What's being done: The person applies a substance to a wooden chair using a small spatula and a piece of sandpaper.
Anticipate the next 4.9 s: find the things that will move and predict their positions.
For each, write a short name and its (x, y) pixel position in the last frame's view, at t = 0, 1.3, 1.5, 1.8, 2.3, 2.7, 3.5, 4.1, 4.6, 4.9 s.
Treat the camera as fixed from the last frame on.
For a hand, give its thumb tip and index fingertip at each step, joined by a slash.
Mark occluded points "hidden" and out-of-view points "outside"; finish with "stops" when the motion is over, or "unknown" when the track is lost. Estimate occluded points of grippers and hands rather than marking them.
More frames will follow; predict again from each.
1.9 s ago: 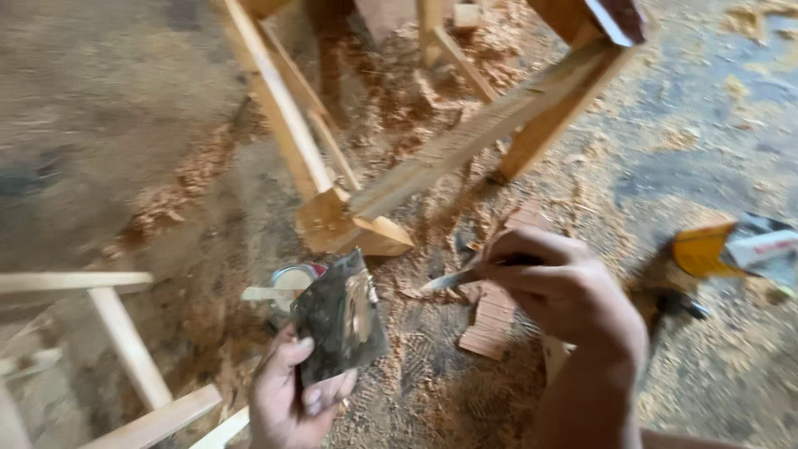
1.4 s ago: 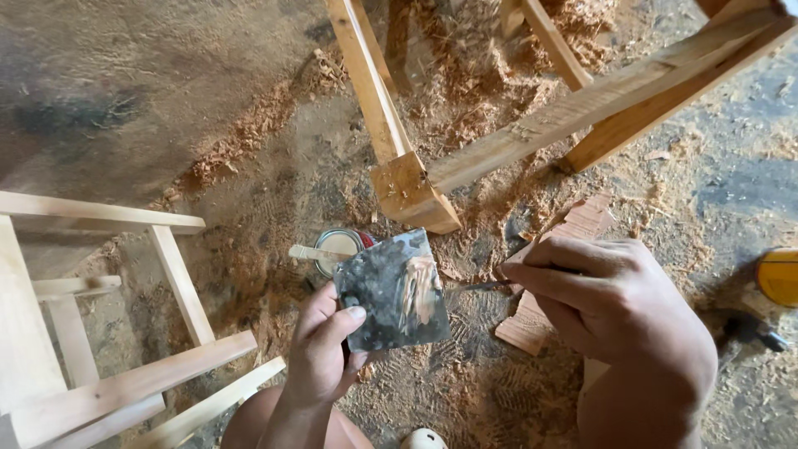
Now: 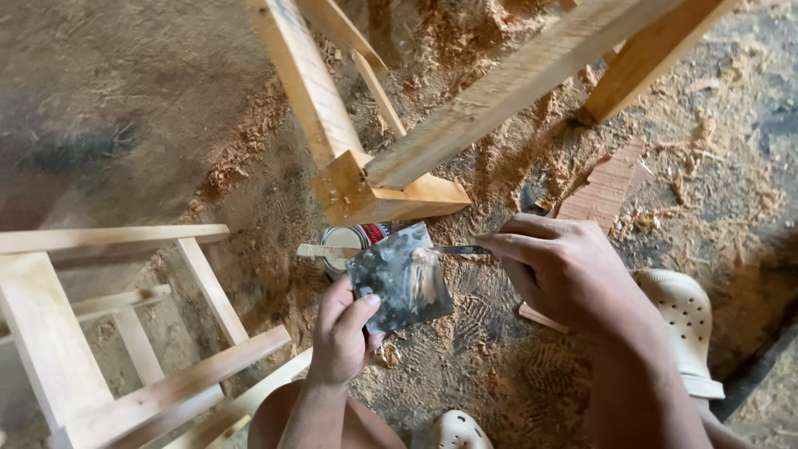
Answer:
square dark metal putty plate: (400, 279) (412, 266) (412, 267) (408, 267) (404, 270) (414, 266) (411, 261) (408, 271) stops
small black-handled spatula: (476, 249) (440, 204) (440, 204) (433, 213) (421, 224) (440, 212) (463, 263) (443, 227) stops
left hand: (373, 298)/(387, 282) (385, 288)/(398, 262) (385, 285)/(398, 259) (385, 288)/(391, 260) stops
right hand: (504, 257)/(478, 246) (478, 224)/(445, 205) (474, 228)/(447, 203) (456, 237)/(431, 209) (466, 280)/(430, 234) (481, 255)/(443, 218) (497, 277)/(465, 256) (472, 251)/(451, 224) (473, 263)/(447, 231) (470, 257)/(447, 228)

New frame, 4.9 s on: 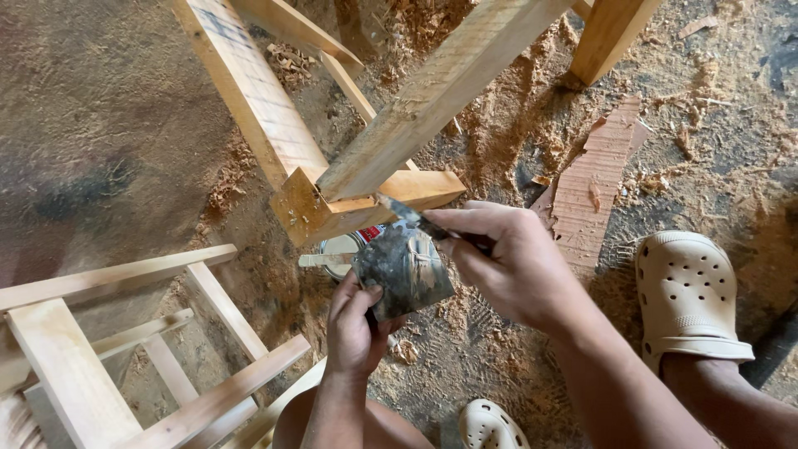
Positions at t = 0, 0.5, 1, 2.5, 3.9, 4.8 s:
square dark metal putty plate: (403, 268) (398, 270) (399, 266) (410, 267) outside outside
small black-handled spatula: (425, 223) (401, 224) (402, 218) (393, 218) outside outside
left hand: (376, 288)/(385, 261) (381, 288)/(390, 266) (384, 287)/(391, 263) (386, 286)/(394, 264) outside outside
right hand: (452, 248)/(426, 220) (441, 262)/(399, 230) (441, 256)/(409, 230) (438, 245)/(408, 222) outside outside

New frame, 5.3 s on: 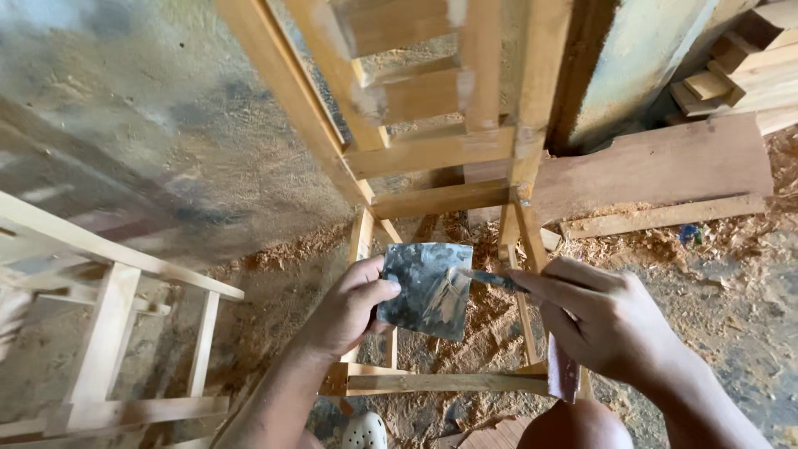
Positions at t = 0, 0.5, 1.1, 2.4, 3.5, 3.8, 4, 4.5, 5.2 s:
square dark metal putty plate: (426, 289) (421, 281) (441, 287) (429, 292) (434, 291) (437, 292) (431, 289) (425, 263) (412, 260)
small black-handled spatula: (501, 281) (478, 317) (501, 314) (522, 298) (536, 303) (529, 308) (515, 314) (496, 280) (447, 33)
left hand: (394, 286)/(416, 273) (392, 280)/(406, 276) (407, 281)/(419, 273) (402, 283)/(412, 279) (404, 285)/(424, 274) (406, 289)/(420, 279) (407, 282)/(421, 275) (402, 273)/(407, 267) (387, 268)/(392, 273)
right hand: (546, 301)/(518, 278) (516, 328)/(493, 311) (558, 331)/(526, 316) (545, 311)/(516, 296) (575, 308)/(544, 291) (563, 316)/(530, 296) (555, 324)/(515, 304) (536, 297)/(508, 280) (486, 36)/(464, 53)

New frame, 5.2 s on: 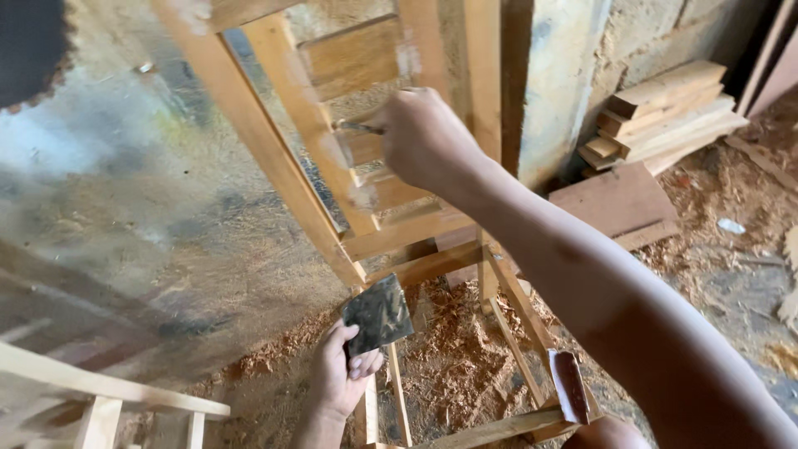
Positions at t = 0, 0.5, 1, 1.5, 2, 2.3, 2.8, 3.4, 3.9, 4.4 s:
square dark metal putty plate: (378, 316) (372, 330) (394, 392) (415, 385) (390, 406) (405, 387) (411, 395) (411, 399) (408, 425) (410, 417)
small black-handled spatula: (369, 128) (395, 135) (431, 177) (440, 173) (428, 179) (453, 187) (439, 161) (444, 169) (427, 165) (438, 157)
left hand: (356, 329)/(361, 332) (350, 348)/(361, 342) (362, 412)/(375, 394) (398, 398)/(410, 387) (403, 417)/(418, 390) (401, 408)/(411, 386) (407, 409)/(420, 383) (403, 417)/(418, 394) (402, 421)/(419, 399) (403, 421)/(417, 403)
right hand: (399, 128)/(385, 140) (423, 141)/(413, 144) (453, 194)/(433, 180) (468, 207)/(447, 184) (447, 231)/(437, 194) (467, 233)/(459, 199) (460, 203)/(448, 170) (466, 217)/(451, 184) (444, 210)/(435, 170) (454, 201)/(440, 164)

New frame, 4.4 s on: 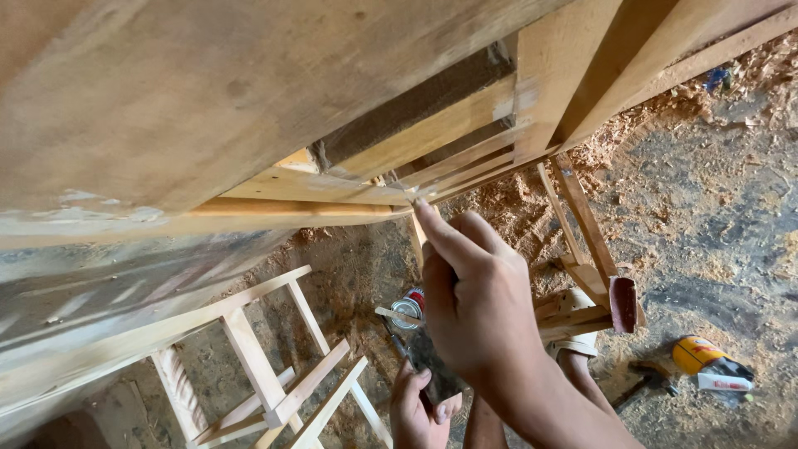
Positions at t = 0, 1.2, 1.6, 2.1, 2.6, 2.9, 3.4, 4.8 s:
square dark metal putty plate: (431, 370) (437, 379) (441, 376) (436, 335) (399, 285) (423, 325) (428, 321) (437, 324)
small black-handled spatula: (410, 197) (388, 199) (393, 194) (415, 217) (528, 309) (502, 285) (499, 331) (498, 311)
left hand: (425, 377)/(436, 356) (429, 375)/(441, 343) (430, 376)/(440, 344) (416, 361)/(424, 348) (376, 306)/(390, 286) (392, 329)/(407, 321) (403, 324)/(411, 321) (409, 329)/(421, 326)
right hand: (435, 256)/(414, 207) (417, 248)/(399, 201) (419, 242)/(403, 195) (457, 267)/(433, 229) (573, 319)/(537, 308) (552, 299)/(521, 276) (539, 335)/(509, 330) (536, 341)/(509, 327)

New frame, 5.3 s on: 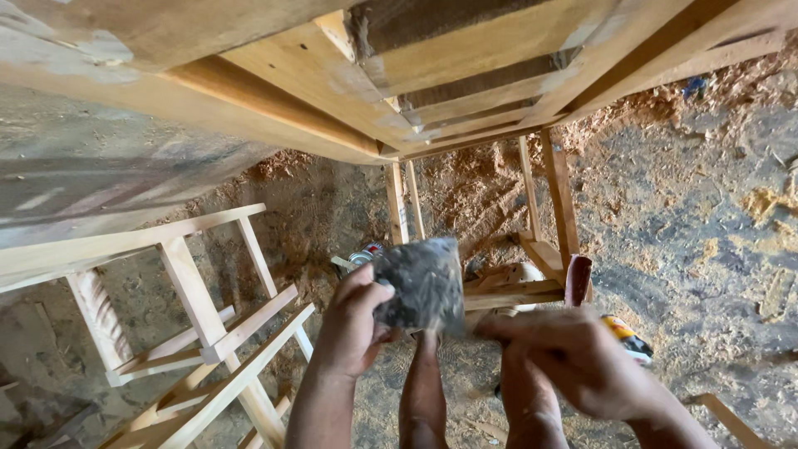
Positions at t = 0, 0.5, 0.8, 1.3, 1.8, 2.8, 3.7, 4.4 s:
square dark metal putty plate: (419, 286) (417, 281) (404, 283) (416, 301) (426, 300) (413, 321) (415, 324) (413, 300)
small black-handled spatula: (474, 332) (484, 313) (515, 327) (496, 337) (497, 202) (423, 146) (422, 145) (457, 337)
left hand: (395, 297)/(409, 285) (388, 294)/(394, 288) (374, 294)/(393, 282) (387, 297)/(410, 286) (399, 311)/(407, 295) (401, 321)/(410, 310) (399, 326)/(403, 315) (377, 305)/(386, 301)
right hand: (518, 346)/(490, 322) (518, 348)/(506, 322) (554, 339)/(530, 330) (540, 342)/(513, 328) (529, 242)/(514, 216) (440, 208)/(426, 156) (438, 194)/(428, 154) (500, 366)/(476, 334)

